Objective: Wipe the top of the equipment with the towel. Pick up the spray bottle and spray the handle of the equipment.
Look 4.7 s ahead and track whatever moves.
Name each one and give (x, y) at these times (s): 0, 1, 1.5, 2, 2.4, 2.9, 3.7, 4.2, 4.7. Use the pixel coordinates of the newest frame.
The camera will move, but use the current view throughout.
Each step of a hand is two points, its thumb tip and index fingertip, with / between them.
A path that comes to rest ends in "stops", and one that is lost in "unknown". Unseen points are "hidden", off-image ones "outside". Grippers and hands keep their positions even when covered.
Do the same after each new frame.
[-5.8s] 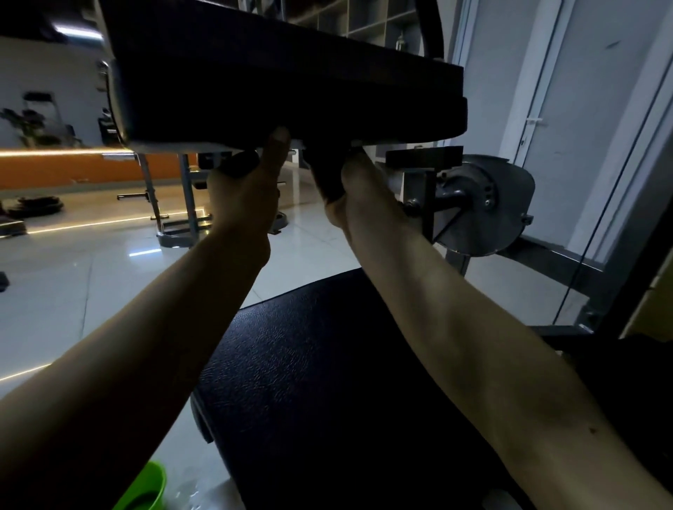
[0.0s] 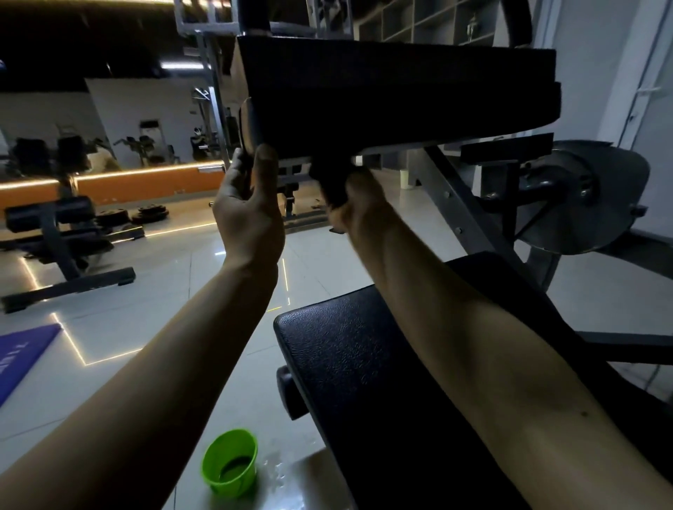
black towel: hidden hidden hidden (313, 180) (217, 137) (222, 169) (169, 474) outside (31, 444)
pink spray bottle with white and orange trigger: hidden hidden hidden hidden hidden hidden outside outside (99, 394)

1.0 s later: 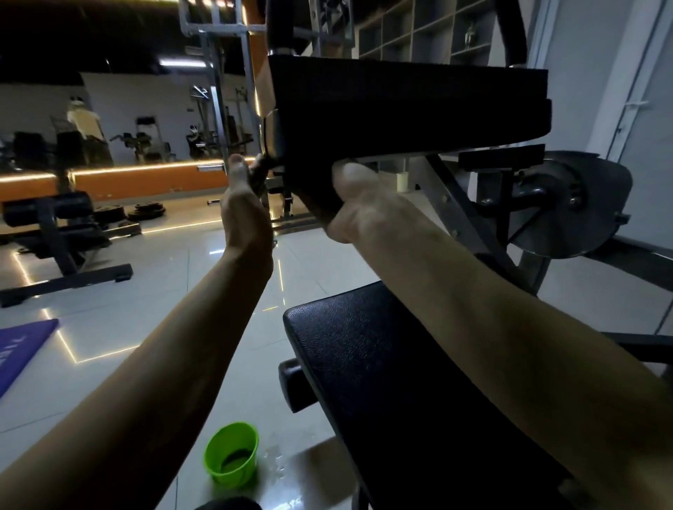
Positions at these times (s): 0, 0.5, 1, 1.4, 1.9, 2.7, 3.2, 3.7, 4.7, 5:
black towel: hidden hidden (333, 185) (242, 143) (246, 172) (181, 457) outside (70, 418) outside outside
pink spray bottle with white and orange trigger: hidden hidden hidden hidden hidden outside outside (139, 381) outside outside

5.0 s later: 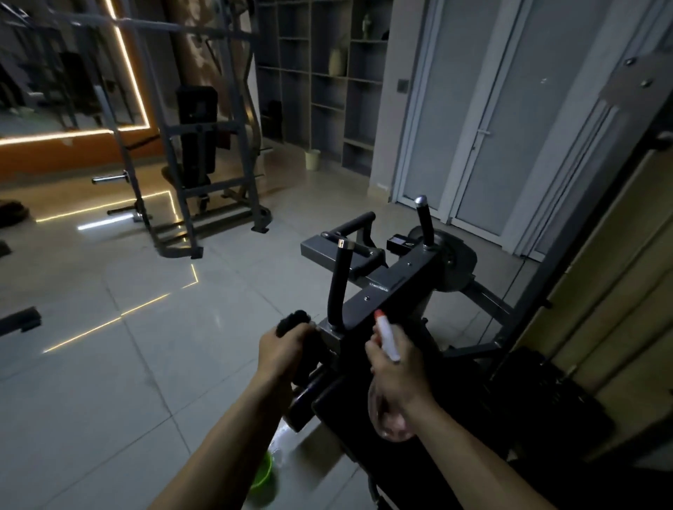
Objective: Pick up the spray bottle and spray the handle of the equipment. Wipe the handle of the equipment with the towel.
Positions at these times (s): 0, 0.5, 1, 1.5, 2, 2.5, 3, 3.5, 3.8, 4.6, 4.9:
black towel: (303, 339) (292, 321) (335, 287) (373, 276) (378, 277) (387, 267) (341, 269) (345, 318) (341, 266) (308, 284) (338, 253)
pink spray bottle with white and orange trigger: (390, 387) (363, 392) (400, 314) (405, 245) (387, 252) stops
left hand: (316, 331)/(315, 336) (305, 306)/(304, 306) (346, 273)/(346, 277) (388, 273)/(386, 278) (396, 272)/(391, 277) (379, 240)/(399, 263) (321, 282)/(340, 264) (316, 291)/(335, 270) (317, 299)/(334, 281) (308, 277)/(313, 264) (348, 272)/(349, 240)
right hand: (368, 343)/(370, 340) (346, 326)/(353, 342) (395, 266)/(403, 265) (404, 221)/(408, 227) (390, 241)/(397, 223) (395, 284)/(392, 258) (347, 276)/(343, 253) (344, 327)/(337, 301) (344, 270)/(340, 250) (319, 298)/(314, 278) (344, 316)/(339, 300)

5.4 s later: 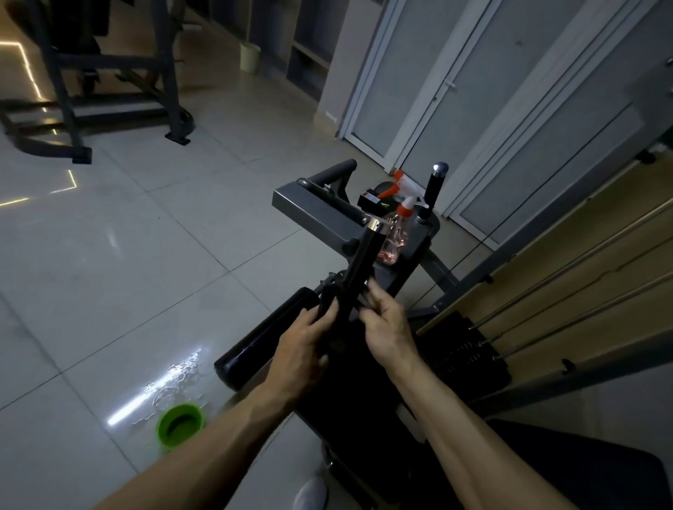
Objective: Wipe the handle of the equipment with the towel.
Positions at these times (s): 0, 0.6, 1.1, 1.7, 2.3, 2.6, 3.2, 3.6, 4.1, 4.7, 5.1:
black towel: (331, 309) (351, 269) (326, 291) (394, 251) (362, 288) (380, 264) (373, 267) (387, 251) (369, 324) (352, 302) (336, 292)
left hand: (326, 351)/(343, 295) (338, 276)/(360, 275) (311, 297)/(331, 277) (372, 246)/(378, 233) (347, 266)/(360, 240) (331, 293)/(352, 259) (341, 293)/(353, 268) (318, 299)/(331, 284) (324, 302)/(336, 292) (334, 292)/(347, 285) (309, 275)/(325, 266)
right hand: (362, 309)/(356, 275) (356, 315)/(343, 286) (381, 292)/(384, 267) (401, 245)/(399, 228) (365, 282)/(350, 275) (371, 275)/(370, 257) (383, 276)/(375, 266) (397, 263)/(385, 247) (377, 333)/(368, 328) (362, 313)/(357, 289) (311, 292)/(358, 281)

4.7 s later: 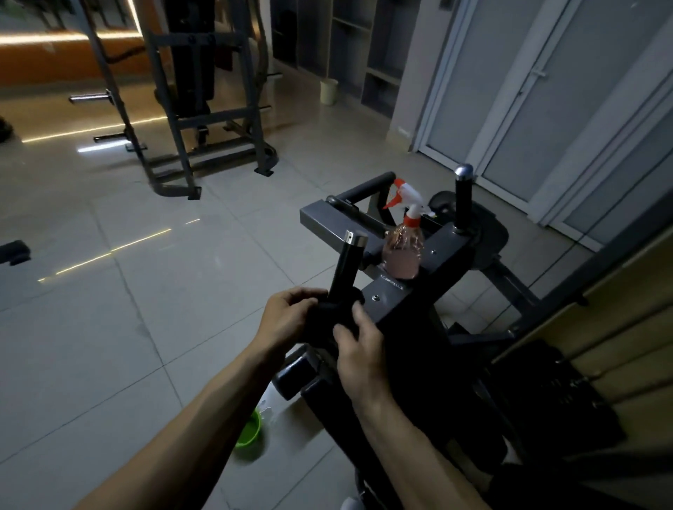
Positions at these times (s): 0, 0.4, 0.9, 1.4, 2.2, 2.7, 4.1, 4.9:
black towel: (331, 317) (324, 306) (338, 296) (342, 298) (341, 279) (343, 261) (333, 336) (328, 353)
left hand: (314, 305)/(328, 298) (291, 288)/(306, 279) (354, 235)/(365, 239) (353, 236)/(364, 240) (307, 285)/(318, 279) (325, 313)/(333, 306) (299, 320)/(311, 314) (308, 318)/(309, 343)
right hand: (341, 328)/(337, 303) (298, 304)/(349, 295) (312, 294)/(318, 295) (318, 293)/(322, 286) (334, 252)/(349, 247) (345, 219)/(333, 226) (326, 341)/(333, 332) (321, 354)/(330, 328)

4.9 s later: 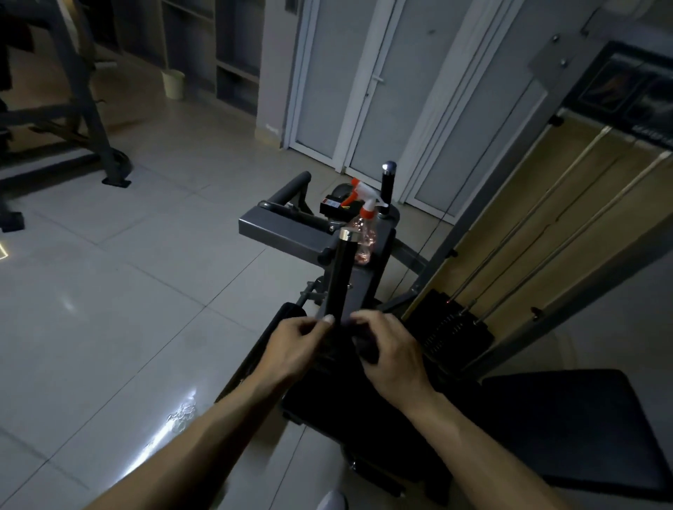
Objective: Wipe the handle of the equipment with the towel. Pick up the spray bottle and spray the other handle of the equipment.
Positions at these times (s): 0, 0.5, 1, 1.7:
black towel: (359, 340) (400, 298) (373, 249) (393, 224)
pink spray bottle with white and orange trigger: (364, 229) (364, 229) (378, 223) (447, 256)
left hand: (336, 315)/(339, 337) (400, 276)/(409, 279) (368, 238)/(366, 239) (391, 209)/(389, 214)
right hand: (350, 343)/(354, 318) (413, 310)/(396, 272) (369, 229)/(370, 217) (428, 224)/(422, 224)

